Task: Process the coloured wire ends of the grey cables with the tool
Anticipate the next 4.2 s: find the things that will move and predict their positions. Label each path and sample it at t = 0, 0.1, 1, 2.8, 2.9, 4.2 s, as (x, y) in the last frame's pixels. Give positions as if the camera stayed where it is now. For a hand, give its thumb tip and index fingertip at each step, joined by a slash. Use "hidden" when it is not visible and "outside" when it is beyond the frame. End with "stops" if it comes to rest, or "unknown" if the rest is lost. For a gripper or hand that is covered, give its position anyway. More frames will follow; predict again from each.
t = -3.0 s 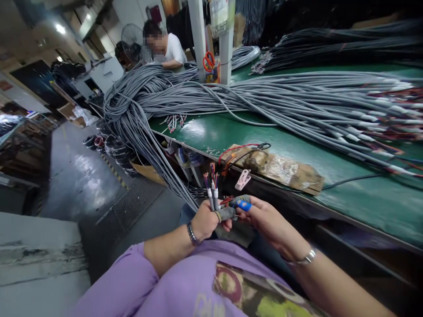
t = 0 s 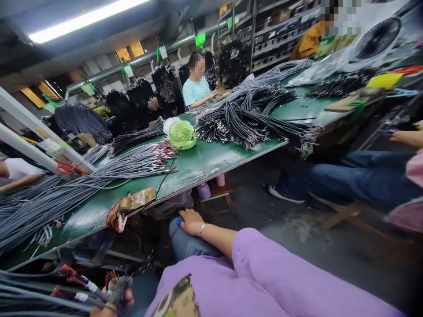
bunch of grey cables with coloured wire ends: hidden (86, 299) (99, 247) (92, 252) (92, 246) (104, 246)
right hand: (178, 223)/(179, 215) (179, 223)/(179, 215) (169, 219)/(174, 221) (127, 210)/(122, 228) (125, 210)/(122, 228) (125, 214)/(123, 228)

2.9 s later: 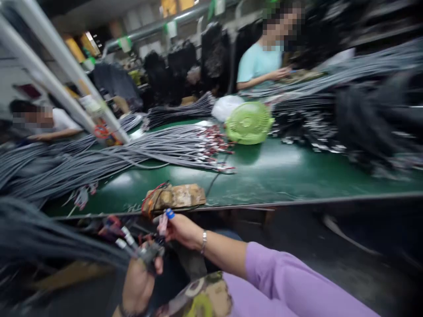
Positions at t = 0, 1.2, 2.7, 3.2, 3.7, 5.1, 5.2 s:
bunch of grey cables with coloured wire ends: (128, 244) (140, 246) hidden hidden (126, 255) (145, 248) (143, 255)
left hand: (154, 247)/(155, 248) (162, 242)/(166, 252) unknown
right hand: (166, 207)/(159, 226) (167, 212)/(161, 227) (172, 217)/(171, 232) (161, 224)/(164, 233) (162, 217)/(164, 231) (165, 214)/(160, 228) (169, 229)/(164, 239)

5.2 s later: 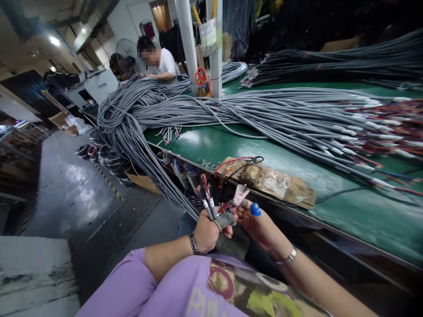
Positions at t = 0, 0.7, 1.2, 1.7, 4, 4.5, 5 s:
bunch of grey cables with coloured wire ends: (210, 207) (206, 202) (209, 201) (212, 201) (212, 235) (213, 231) (216, 239)
left hand: (234, 213)/(232, 223) (231, 207)/(228, 215) (232, 203)/(230, 213) (235, 206)/(233, 216) (224, 240)/(220, 253) (228, 243)/(222, 253) (219, 259)/(221, 257)
right hand: (251, 206)/(234, 208) (247, 189)/(236, 197) (244, 187)/(237, 195) (244, 188)/(232, 192) (251, 252)/(243, 244) (227, 246)/(220, 241) (221, 245)/(214, 241)

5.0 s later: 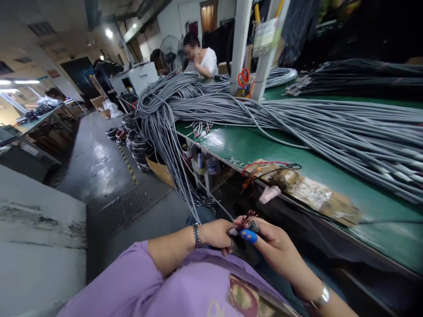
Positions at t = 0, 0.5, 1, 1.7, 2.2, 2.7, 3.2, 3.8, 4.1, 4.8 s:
bunch of grey cables with coloured wire ends: (235, 229) (223, 214) (235, 220) (233, 214) (230, 213) (236, 219) (233, 218) (228, 214) (227, 212) (226, 210)
left hand: (231, 249)/(234, 247) (245, 223)/(239, 231) (258, 237)/(245, 244) (257, 225)/(248, 231) (254, 218)/(246, 226) (261, 231)/(250, 232) (259, 229)/(248, 236) (250, 218)/(244, 227) (250, 216)/(242, 224) (250, 213)/(243, 223)
right hand: (243, 231)/(234, 227) (257, 229)/(254, 229) (255, 216)/(258, 228) (252, 218)/(254, 224) (253, 214)/(251, 218) (250, 219)/(252, 226) (250, 217)/(251, 226) (251, 219)/(250, 225) (251, 216)/(250, 221) (254, 214)/(254, 222)

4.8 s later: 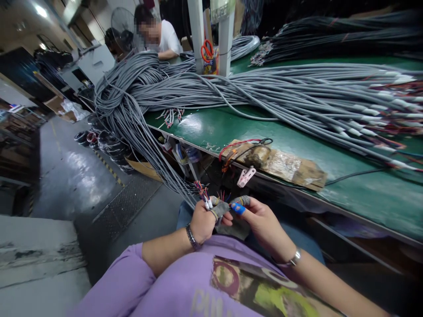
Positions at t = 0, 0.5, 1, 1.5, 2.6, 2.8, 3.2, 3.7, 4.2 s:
bunch of grey cables with coloured wire ends: (208, 203) (206, 201) (215, 189) (220, 186) (219, 189) (219, 189) (216, 192) stops
left hand: (230, 202)/(226, 211) (229, 201)/(224, 208) (238, 201)/(232, 205) (242, 198)/(236, 202) (245, 195)/(235, 202) (245, 195)/(235, 202) (243, 198)/(235, 205) (241, 191)/(233, 199) (238, 194)/(232, 203)
right hand: (233, 203)/(236, 209) (236, 206)/(237, 210) (253, 172)/(239, 180) (252, 171)/(239, 176) (253, 168)/(239, 175) (255, 168)/(237, 174) (249, 172)/(240, 177) (256, 168)/(237, 177) (258, 173)/(239, 183)

